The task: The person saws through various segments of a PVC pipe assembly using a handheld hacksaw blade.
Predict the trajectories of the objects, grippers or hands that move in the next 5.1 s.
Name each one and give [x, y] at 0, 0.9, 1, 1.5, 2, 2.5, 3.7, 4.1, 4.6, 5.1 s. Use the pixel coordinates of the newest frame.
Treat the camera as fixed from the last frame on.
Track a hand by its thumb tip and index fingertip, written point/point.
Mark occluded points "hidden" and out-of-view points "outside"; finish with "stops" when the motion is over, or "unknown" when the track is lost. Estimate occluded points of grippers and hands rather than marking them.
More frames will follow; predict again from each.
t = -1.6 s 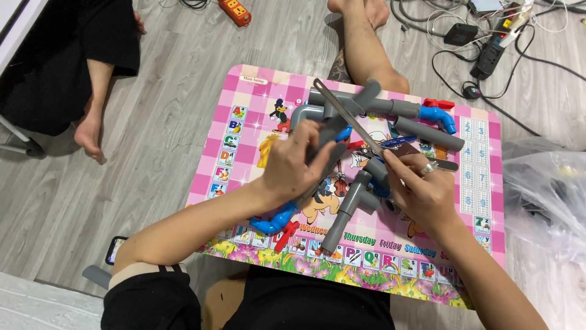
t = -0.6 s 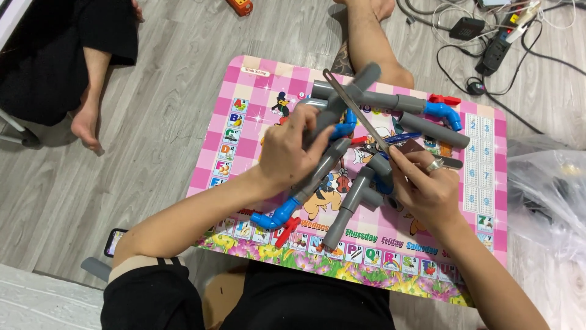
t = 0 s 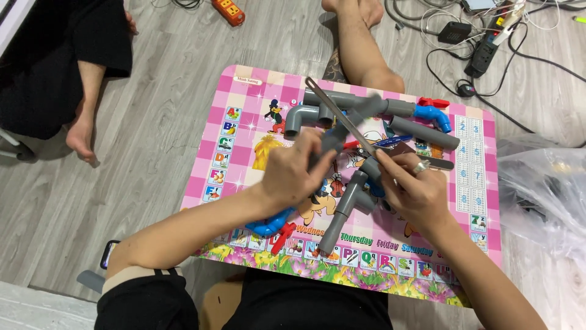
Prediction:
gray cut PVC pipe piece: [343, 126] [335, 123] [337, 126] [335, 124] [331, 115] [328, 114] [342, 126] [334, 120] [334, 110] [333, 110]
left hand: [335, 152]/[317, 151] [326, 145]/[306, 141] [328, 147]/[308, 143] [329, 147]/[306, 142] [323, 140]/[302, 140] [319, 135]/[299, 132] [329, 148]/[317, 146] [326, 143]/[308, 140] [326, 136]/[309, 136] [323, 136]/[306, 137]

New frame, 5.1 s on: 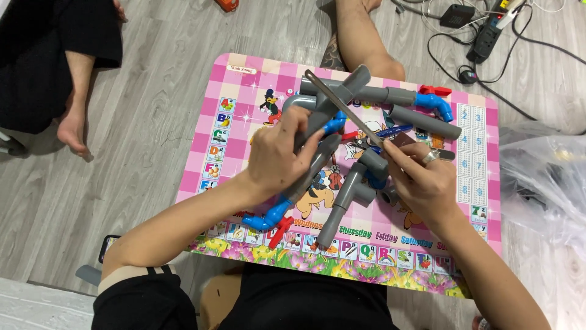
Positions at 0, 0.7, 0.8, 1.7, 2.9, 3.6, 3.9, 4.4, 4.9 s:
hacksaw blade with black handle: [358, 123] [355, 122] [353, 120] [375, 117] [366, 126] [362, 131] [367, 126] [354, 140] [359, 129]
gray cut PVC pipe piece: [331, 104] [338, 115] [348, 129] [323, 99] [323, 103] [318, 93] stops
left hand: [321, 131]/[303, 133] [329, 140]/[313, 142] [336, 152]/[324, 150] [316, 121]/[304, 103] [314, 121]/[309, 93] [308, 115]/[299, 83] [306, 115]/[297, 83] stops
right hand: [392, 151]/[384, 142] [387, 151]/[379, 142] [387, 150]/[377, 141] [399, 153]/[399, 132] [390, 156]/[398, 151] [391, 159]/[392, 155] [390, 157]/[393, 149] [382, 162]/[378, 152] [381, 157]/[376, 144]

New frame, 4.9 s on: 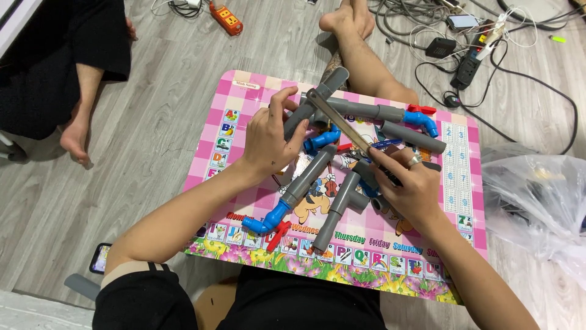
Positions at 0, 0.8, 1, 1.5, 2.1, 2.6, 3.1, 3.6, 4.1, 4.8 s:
right hand: [374, 162]/[369, 150] [376, 160]/[371, 150] [378, 160]/[373, 150] [377, 162]/[372, 151] [376, 163]/[371, 153] [375, 163]/[370, 152] [375, 167]/[371, 155] [380, 168]/[380, 151] stops

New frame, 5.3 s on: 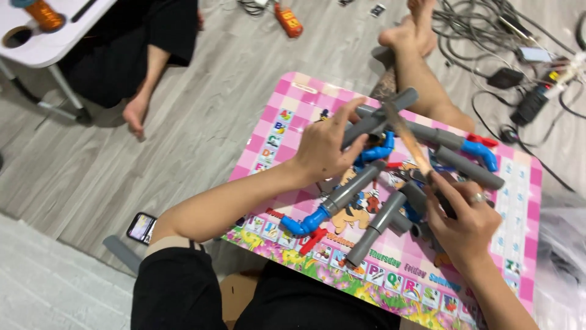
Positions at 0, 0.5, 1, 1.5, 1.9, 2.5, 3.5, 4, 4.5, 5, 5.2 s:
hacksaw blade with black handle: [417, 156] [413, 155] [411, 156] [405, 155] [406, 152] [405, 158] [406, 155] [407, 152] [406, 152] [406, 152] [401, 154]
gray cut PVC pipe piece: [376, 118] [383, 119] [383, 123] [391, 146] [395, 138] [393, 133] [400, 147] [397, 135] [395, 140] [395, 141] [404, 163]
left hand: [361, 136]/[360, 97] [368, 136]/[373, 104] [374, 142]/[374, 118] [382, 159]/[382, 141] [383, 158]/[383, 136] [380, 156]/[379, 132] [385, 168]/[385, 146] [382, 157]/[380, 136] [380, 158]/[380, 136] [380, 161]/[380, 140] [386, 174]/[389, 157]

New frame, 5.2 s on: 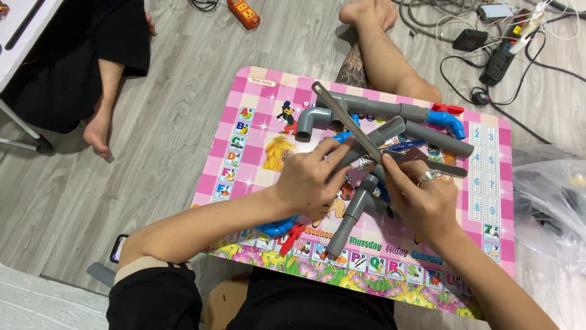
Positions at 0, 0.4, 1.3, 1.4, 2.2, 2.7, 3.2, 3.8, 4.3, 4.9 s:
gray cut PVC pipe piece: [362, 147] [359, 134] [348, 114] [357, 132] [362, 146] [358, 135] [360, 134] [351, 113] [360, 135] [365, 139]
left hand: [346, 161]/[346, 143] [344, 156]/[343, 136] [333, 139]/[331, 116] [343, 154]/[344, 134] [347, 163]/[348, 143] [345, 157]/[345, 135] [346, 155]/[345, 135] [336, 137]/[336, 113] [345, 154]/[347, 134] [348, 159]/[351, 140]

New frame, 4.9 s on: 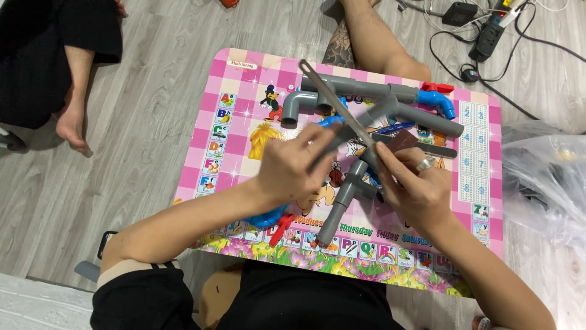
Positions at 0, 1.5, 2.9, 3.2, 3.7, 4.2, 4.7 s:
hacksaw blade with black handle: [351, 120] [353, 125] [377, 137] [376, 124] [377, 128] [372, 129] [372, 127]
gray cut PVC pipe piece: [352, 129] [347, 123] [332, 124] [330, 128] [330, 131] [332, 133] [331, 137]
left hand: [335, 150]/[337, 131] [330, 147]/[329, 128] [320, 141]/[326, 114] [320, 142]/[326, 116] [318, 141]/[322, 125] [320, 143]/[323, 126] [322, 145]/[324, 132]
right hand: [386, 153]/[375, 143] [394, 156]/[379, 144] [401, 150]/[402, 139] [398, 153]/[401, 143] [395, 150]/[401, 144] [389, 154]/[393, 145] [391, 151]/[399, 145]

